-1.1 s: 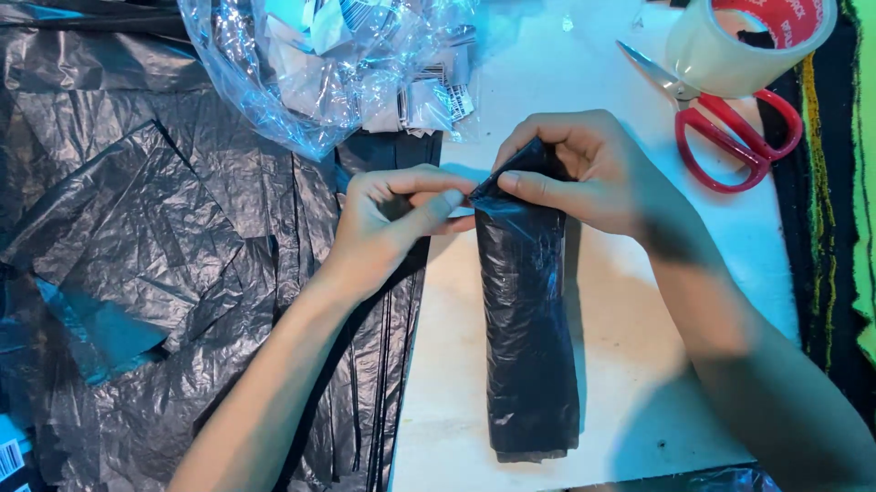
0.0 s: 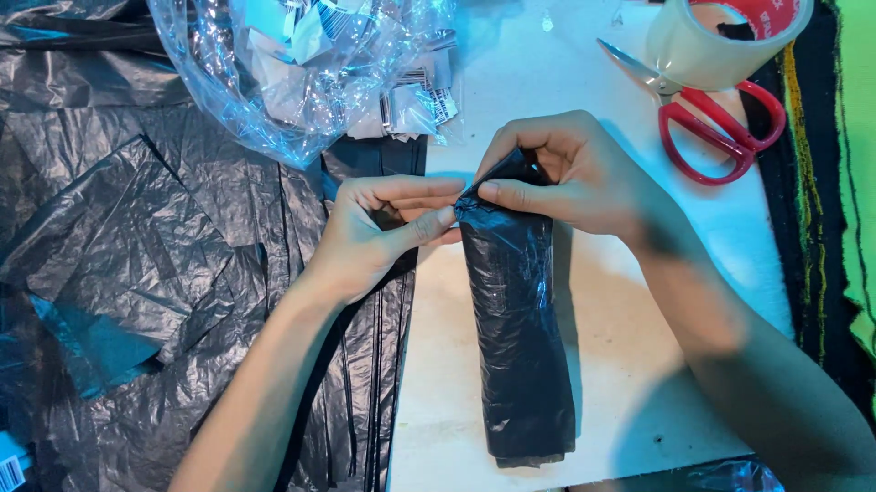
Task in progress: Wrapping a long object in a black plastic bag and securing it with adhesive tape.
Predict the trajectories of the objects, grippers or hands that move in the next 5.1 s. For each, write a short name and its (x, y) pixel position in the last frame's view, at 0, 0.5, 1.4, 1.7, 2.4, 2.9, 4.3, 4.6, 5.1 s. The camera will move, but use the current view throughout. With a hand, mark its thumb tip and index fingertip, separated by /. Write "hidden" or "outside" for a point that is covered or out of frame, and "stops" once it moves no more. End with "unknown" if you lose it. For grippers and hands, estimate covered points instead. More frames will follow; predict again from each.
long black plastic-wrapped package: (519, 317) (518, 328) (501, 300) (491, 287) (487, 301) (487, 301) (499, 320) (501, 299) (491, 304)
left hand: (451, 223)/(462, 185) (454, 220)/(467, 212) (440, 197)/(443, 162) (451, 195)/(440, 134) (435, 179)/(448, 172) (430, 174)/(447, 185) (449, 205)/(459, 202) (468, 215)/(460, 162) (453, 193)/(455, 172)
right hand: (486, 198)/(476, 190) (479, 210)/(472, 205) (469, 230)/(459, 182) (471, 194)/(445, 156) (487, 160)/(487, 144) (485, 178)/(481, 159) (473, 201)/(464, 181) (484, 164)/(482, 157) (478, 197)/(479, 205)

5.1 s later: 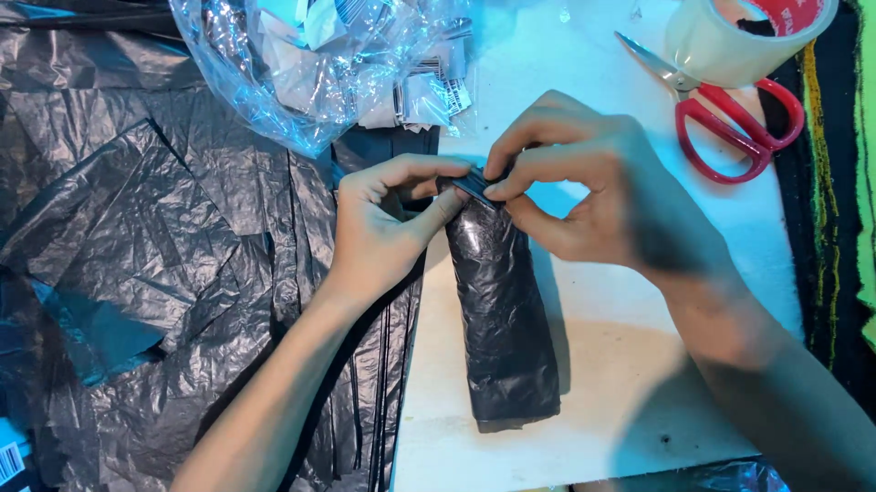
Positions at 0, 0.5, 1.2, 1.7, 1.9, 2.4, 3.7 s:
long black plastic-wrapped package: (501, 301) (493, 277) (493, 254) (493, 258) (482, 233) (425, 174) (439, 195)
left hand: (464, 187)/(466, 166) (450, 191)/(439, 148) (454, 203)/(438, 163) (446, 189)/(414, 110) (425, 178)/(409, 105) (346, 137)/(336, 102) (358, 136)/(346, 97)
right hand: (491, 191)/(492, 199) (425, 287)/(484, 156) (468, 208)/(491, 120) (467, 203)/(478, 124) (455, 223)/(464, 139) (462, 291)/(468, 286) (470, 271)/(546, 278)

